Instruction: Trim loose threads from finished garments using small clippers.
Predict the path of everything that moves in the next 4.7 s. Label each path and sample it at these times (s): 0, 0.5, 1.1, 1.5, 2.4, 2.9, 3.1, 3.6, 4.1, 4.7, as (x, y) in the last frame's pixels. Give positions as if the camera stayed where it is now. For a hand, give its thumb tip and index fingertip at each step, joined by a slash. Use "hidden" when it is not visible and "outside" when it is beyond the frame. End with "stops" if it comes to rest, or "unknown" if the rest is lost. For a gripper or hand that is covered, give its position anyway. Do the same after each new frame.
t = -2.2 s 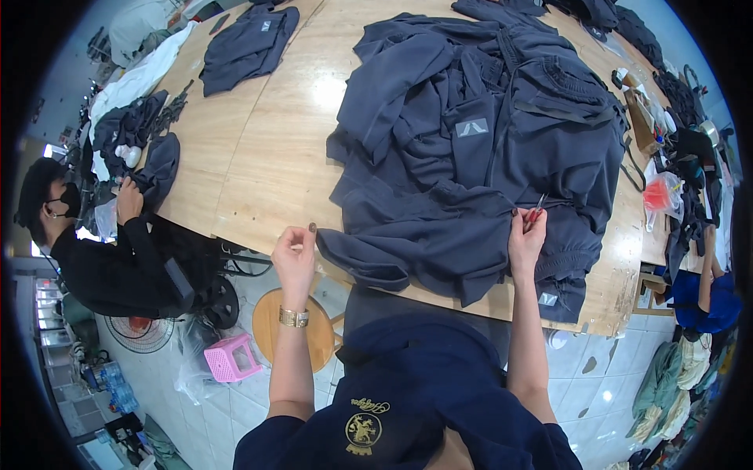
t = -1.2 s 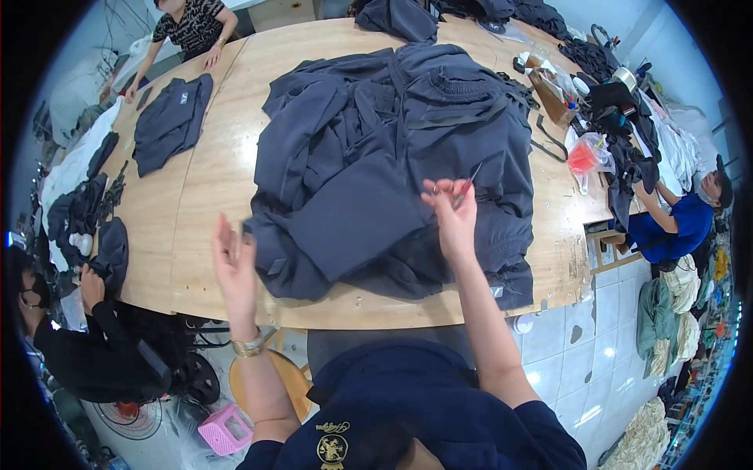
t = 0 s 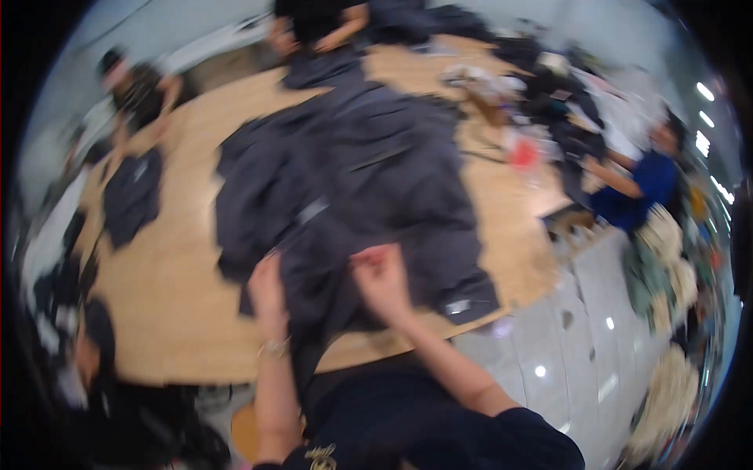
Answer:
small red thread clippers: (365, 257) (376, 278) (418, 266) (410, 271) (372, 289) (368, 291) (368, 290) (367, 287) (376, 287) (380, 280)
dark gray shorts: (318, 282) (322, 286) (224, 326) (122, 209) (138, 210) stops
left hand: (272, 255)/(279, 251) (284, 289)/(275, 274) (162, 299)/(159, 292) (156, 215)/(127, 200) (295, 289)/(265, 269) (293, 290)/(263, 269) (291, 287)/(262, 268) (292, 287)/(262, 267) (294, 289)/(267, 267) (295, 287)/(268, 267)
right hand: (355, 259)/(366, 255) (358, 276)/(375, 275) (410, 261)/(417, 258) (401, 271)/(406, 269) (372, 298)/(376, 291) (369, 299)/(373, 291) (369, 299)/(373, 290) (371, 296)/(372, 287) (379, 296)/(381, 287) (381, 287)/(385, 278)

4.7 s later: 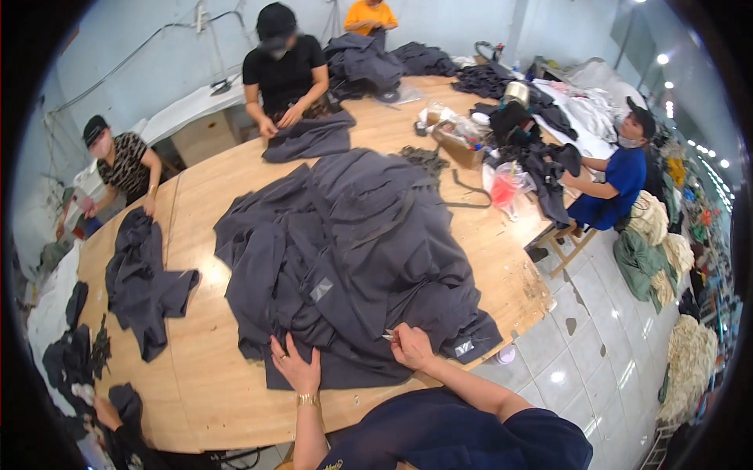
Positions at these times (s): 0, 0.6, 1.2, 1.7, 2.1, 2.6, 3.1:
small red thread clippers: (391, 336) (392, 217) (477, 216) (421, 132) (375, 216) (368, 325) (374, 352)
dark gray shorts: (333, 323) (333, 323) (333, 323) (333, 323) (333, 323) (333, 323) (352, 312)
dark fabric strip: (388, 226) (380, 239) (473, 259) (405, 142) (420, 167) stops
left hand: (313, 353)/(286, 337) (304, 352)/(278, 338) (310, 353)/(280, 340) (310, 355)/(284, 341) (317, 355)/(289, 341) (314, 353)/(287, 341) (385, 357)/(347, 331)
right hand: (393, 342)/(395, 334) (400, 233)/(401, 222) (468, 224)/(472, 220) (421, 144)/(427, 136) (376, 227)/(381, 217) (370, 327)/(374, 324) (366, 368)/(383, 358)

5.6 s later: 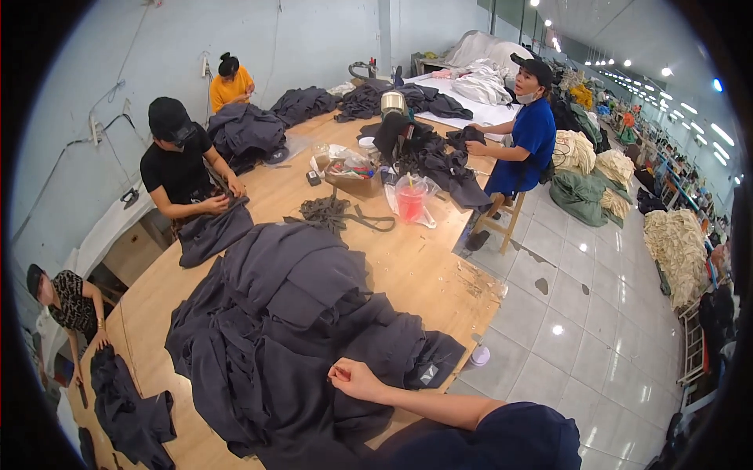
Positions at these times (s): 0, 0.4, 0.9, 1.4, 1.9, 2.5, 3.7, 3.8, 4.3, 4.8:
small red thread clippers: (338, 374) (330, 385) (336, 392) (352, 377) (274, 370) (278, 344) (345, 399) (338, 407) (356, 426) (328, 413)
dark gray shorts: (294, 382) (288, 392) (294, 399) (296, 409) (289, 402) (275, 385) (295, 410) (293, 406) stops
left hand: outside outside outside outside (305, 436)/(298, 428) (238, 370)/(223, 363) (270, 434)/(272, 418) (281, 432)/(282, 420) (288, 432)/(281, 423) (298, 428)/(287, 418)
right hand: (328, 380)/(332, 379) (322, 389)/(326, 388) (328, 396)/(331, 395) (342, 387)/(341, 385) (274, 373)/(273, 370) (267, 354)/(280, 353) (327, 410)/(342, 407) (316, 414)/(332, 412) (327, 430)/(346, 428) (313, 422)/(323, 420)

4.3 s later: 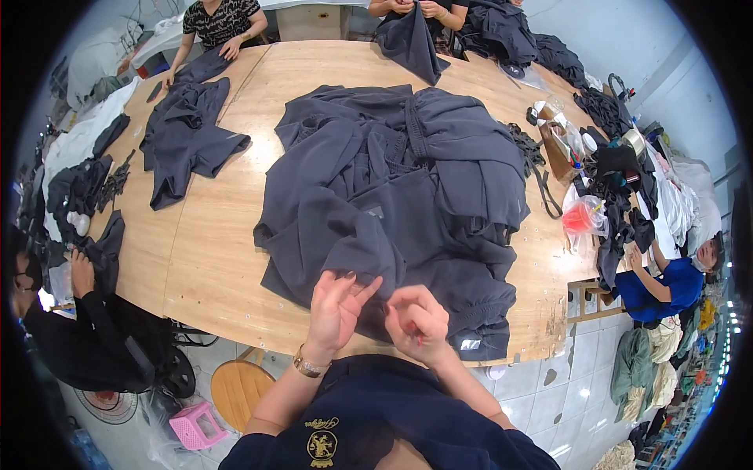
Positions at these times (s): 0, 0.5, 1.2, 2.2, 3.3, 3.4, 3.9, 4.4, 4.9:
small red thread clippers: (414, 333) (402, 297) (412, 303) (386, 286) (387, 284) (387, 284) (389, 284) (388, 283) (396, 280)
right hand: (386, 309)/(406, 325) (380, 289)/(391, 297) (391, 301)/(406, 305) (382, 297)/(401, 298) (385, 295)/(403, 297) (385, 295)/(403, 296) (386, 294)/(403, 297) (384, 294)/(401, 296) (389, 289)/(402, 288)

